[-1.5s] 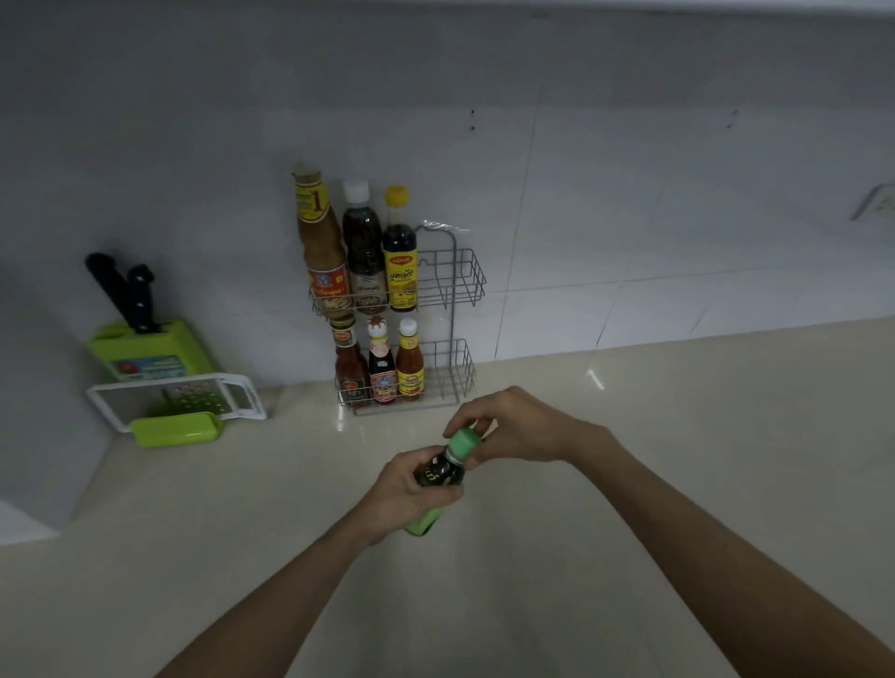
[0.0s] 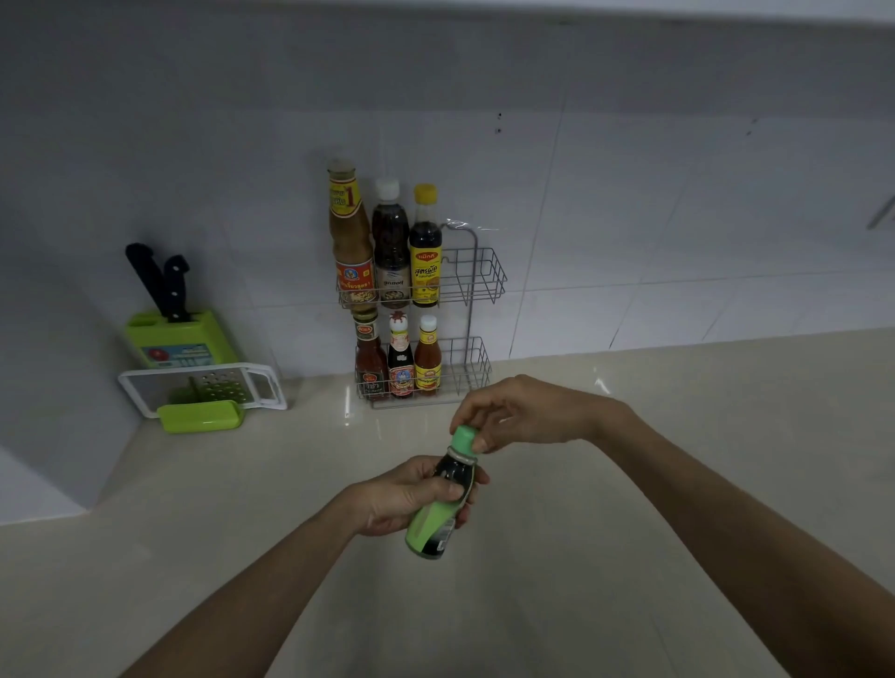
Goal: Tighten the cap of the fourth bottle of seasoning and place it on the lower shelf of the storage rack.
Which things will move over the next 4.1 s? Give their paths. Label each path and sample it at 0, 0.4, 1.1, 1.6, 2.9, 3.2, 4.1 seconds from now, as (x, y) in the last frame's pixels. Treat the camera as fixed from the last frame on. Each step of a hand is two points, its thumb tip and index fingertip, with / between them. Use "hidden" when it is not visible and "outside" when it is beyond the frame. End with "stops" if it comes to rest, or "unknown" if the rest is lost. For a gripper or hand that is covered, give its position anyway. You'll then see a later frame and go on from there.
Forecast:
small dark seasoning bottle with green cap and label: (445, 498) (452, 492) (450, 463) (464, 438) (453, 368) stops
left hand: (469, 496)/(488, 484) (476, 491)/(490, 473) (475, 474)/(470, 456) (473, 499)/(473, 476) (441, 396)/(425, 358) (440, 395)/(422, 354) (279, 277)/(240, 247)
right hand: (470, 440)/(460, 431) (454, 433)/(458, 421) (455, 417)/(479, 422) (456, 383)/(477, 393) (449, 376)/(457, 350) (457, 382)/(463, 351) (418, 285)/(461, 214)

